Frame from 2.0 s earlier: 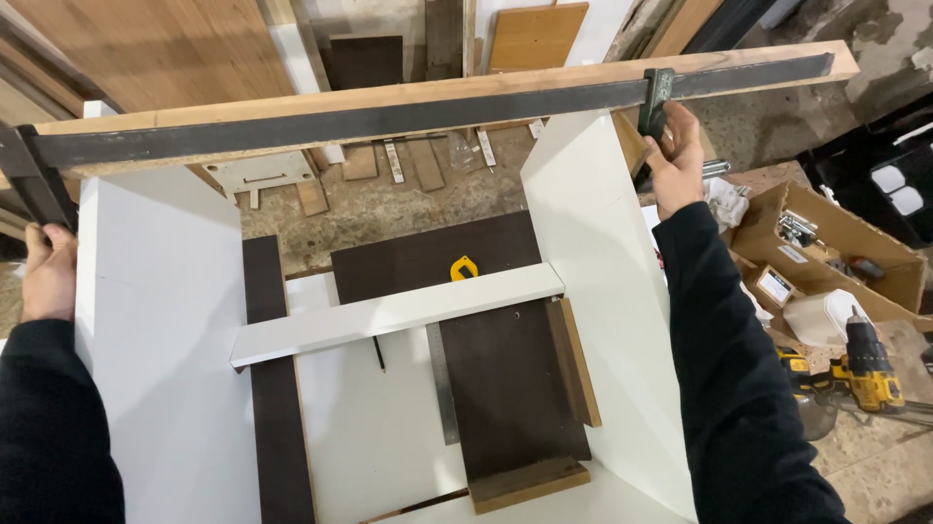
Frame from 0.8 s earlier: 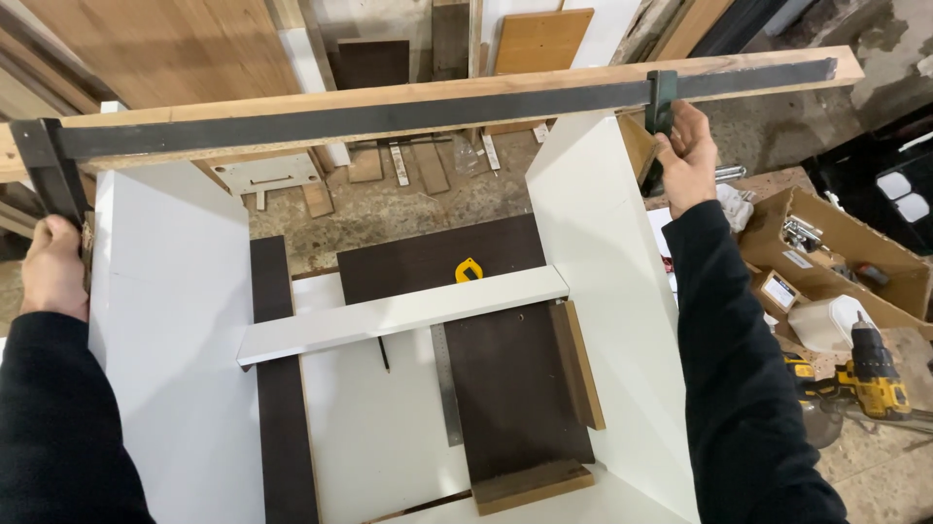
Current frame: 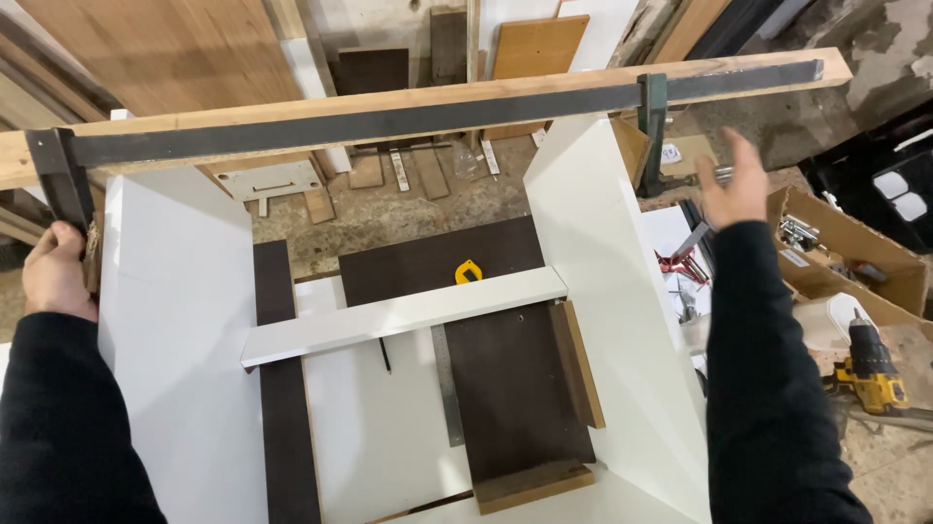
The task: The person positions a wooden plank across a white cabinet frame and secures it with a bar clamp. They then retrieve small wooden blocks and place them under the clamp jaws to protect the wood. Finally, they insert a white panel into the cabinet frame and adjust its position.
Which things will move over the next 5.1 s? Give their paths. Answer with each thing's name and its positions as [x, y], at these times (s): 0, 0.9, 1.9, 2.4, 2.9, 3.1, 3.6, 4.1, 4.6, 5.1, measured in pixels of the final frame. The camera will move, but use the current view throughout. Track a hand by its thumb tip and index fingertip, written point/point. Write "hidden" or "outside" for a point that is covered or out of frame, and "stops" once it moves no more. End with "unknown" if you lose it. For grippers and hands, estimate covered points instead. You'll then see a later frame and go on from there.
left hand: [63, 220]/[87, 218] [65, 225]/[87, 223] [63, 228]/[87, 225] [63, 227]/[85, 229] [66, 227]/[86, 231] [64, 231]/[85, 238] [66, 225]/[88, 231] [65, 229]/[85, 229] [62, 232]/[81, 239] [57, 229]/[79, 237]
right hand: [701, 160]/[726, 129] [735, 161]/[744, 169] [741, 168]/[732, 165] [728, 160]/[736, 162] [742, 166]/[728, 175] [740, 154]/[723, 177] [735, 169]/[736, 168] [729, 173]/[728, 162] [742, 171]/[735, 158] [732, 165]/[724, 169]

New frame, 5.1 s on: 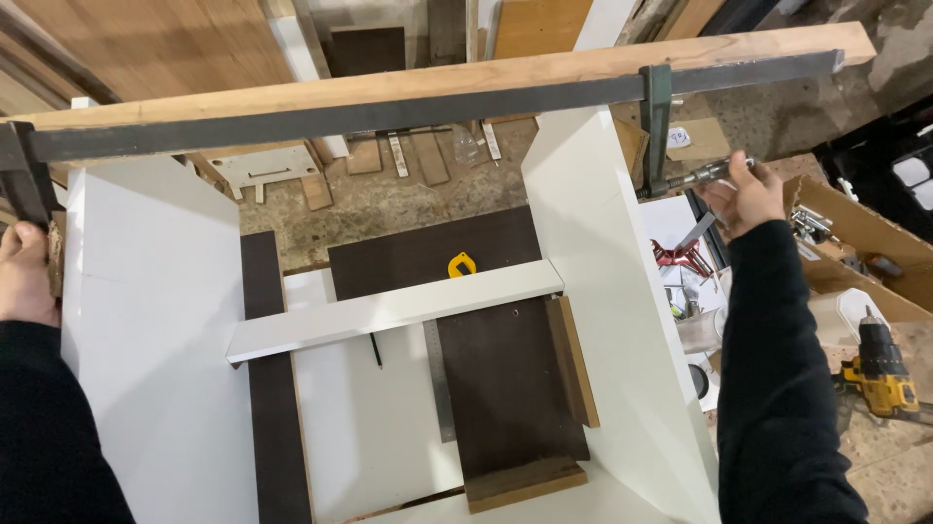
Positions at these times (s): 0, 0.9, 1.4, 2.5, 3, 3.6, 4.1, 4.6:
long steel bar clamp: [417, 112] [415, 112] [415, 112] [416, 108] [417, 109] [359, 109] [350, 111] [358, 109]
small wooden block: [57, 252] [54, 252] [56, 254] [61, 249] [64, 247] [82, 225] stops
left hand: [25, 225]/[49, 233] [26, 226]/[49, 231] [28, 232]/[51, 237] [32, 227]/[54, 235] [35, 215]/[59, 219] [48, 208]/[73, 204] [47, 208]/[74, 211] [52, 207]/[79, 210]
right hand: [741, 152]/[732, 156] [740, 153]/[733, 165] [743, 152]/[730, 162] [740, 154]/[729, 163] [653, 145]/[684, 93] [442, 328]/[417, 271] [438, 323]/[424, 278] [440, 313]/[426, 268]

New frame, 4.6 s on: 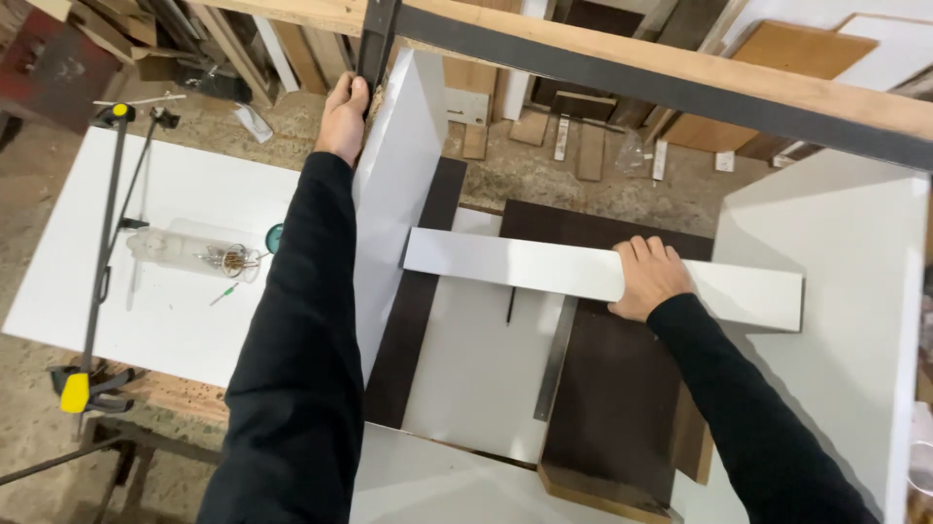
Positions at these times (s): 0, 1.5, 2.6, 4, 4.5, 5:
long steel bar clamp: [649, 84] [690, 101] [712, 101] stops
narrow white panel with brackets: [598, 274] [604, 235] [620, 238] [619, 226] [627, 212] [611, 199]
left hand: [358, 76]/[371, 86] [361, 78]/[361, 74] [467, 175]/[455, 149] [442, 194]/[460, 141] [446, 190]/[457, 142] [437, 191]/[453, 135]
right hand: [617, 309]/[622, 261] [682, 264]/[701, 245] [829, 328]/[886, 289] [801, 304]/[897, 250] [821, 278]/[884, 223] [803, 282]/[844, 211]

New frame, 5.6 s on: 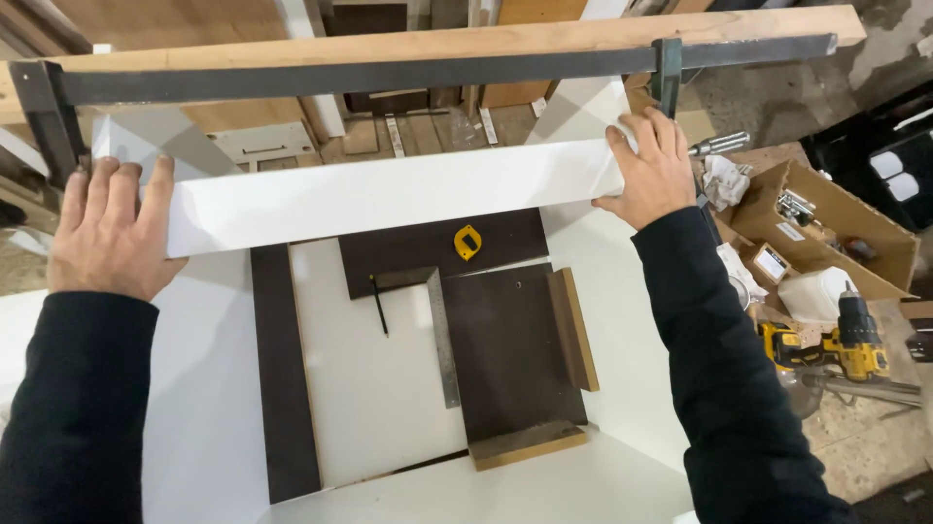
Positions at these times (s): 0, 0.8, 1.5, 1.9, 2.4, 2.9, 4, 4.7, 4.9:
narrow white panel with brackets: [386, 194] [390, 186] [388, 184] [386, 183] [385, 174] [389, 171] [425, 162] [407, 260] [414, 257]
left hand: [179, 238]/[160, 156] [180, 253]/[166, 151] [187, 240]/[159, 170] [182, 232]/[160, 174] [183, 222]/[149, 163] [178, 225]/[159, 161] [142, 218]/[116, 259] [150, 225]/[97, 257] [145, 220]/[100, 256]
right hand: [599, 202]/[613, 132] [601, 199]/[632, 132] [604, 187]/[637, 125] [602, 188]/[654, 128] [604, 180]/[639, 148] [611, 172]/[648, 156] [635, 165]/[631, 166] [457, 285]/[441, 218] [455, 282]/[434, 225]

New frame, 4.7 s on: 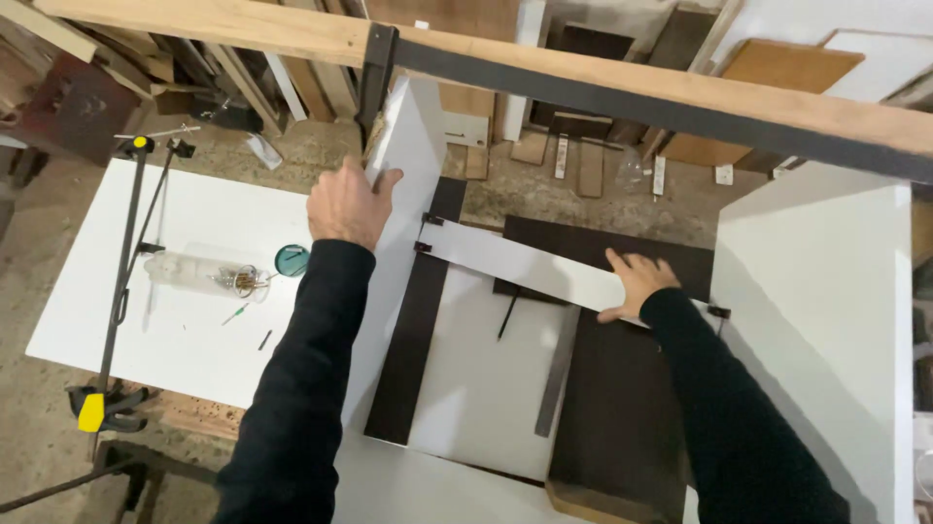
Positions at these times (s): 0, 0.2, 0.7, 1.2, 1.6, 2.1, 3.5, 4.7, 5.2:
narrow white panel with brackets: [561, 277] [566, 276] [592, 260] [607, 245] [615, 241] [627, 232] [589, 181] [622, 193] [615, 194]
left hand: [400, 173]/[354, 185] [400, 168]/[357, 185] [394, 164]/[357, 184] [457, 210]/[450, 184] [493, 205]/[487, 193] [490, 196]/[492, 186] [496, 160]/[495, 142] [492, 178]/[503, 147] [506, 167]/[522, 136]
right hand: [601, 320]/[611, 250] [596, 315]/[598, 253] [620, 283]/[623, 241] [652, 269]/[661, 229] [667, 267]/[683, 232] [669, 263]/[697, 227] [666, 230]/[695, 182] [733, 222]/[742, 212] [731, 242]/[752, 193]

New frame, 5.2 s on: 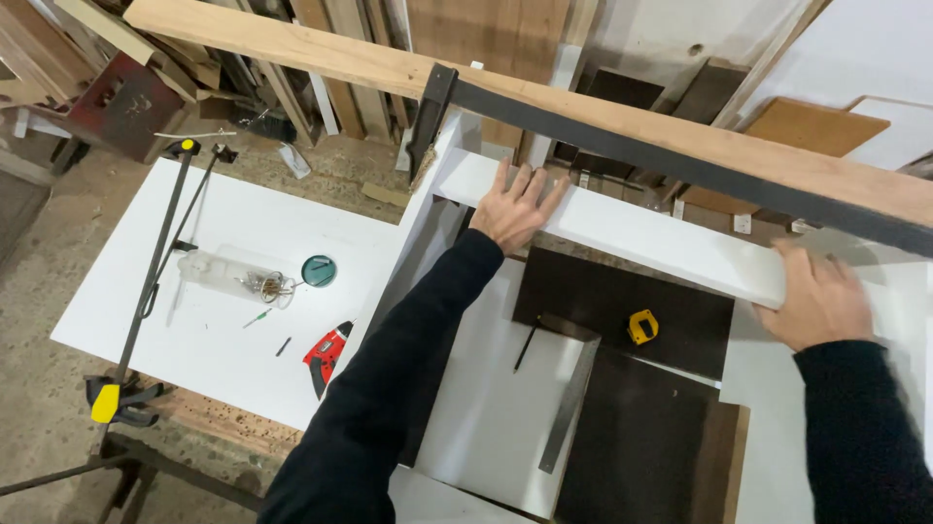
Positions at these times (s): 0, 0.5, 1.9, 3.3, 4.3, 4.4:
left hand: [545, 202]/[564, 174] [521, 211]/[551, 175] [526, 202]/[556, 160] [448, 198]/[456, 117] [439, 201]/[438, 169] [439, 202]/[437, 172]
right hand: [759, 295]/[783, 250] [814, 312]/[825, 282] [820, 308]/[832, 276] [819, 312]/[830, 270] [819, 307]/[844, 266] [817, 306]/[838, 259]

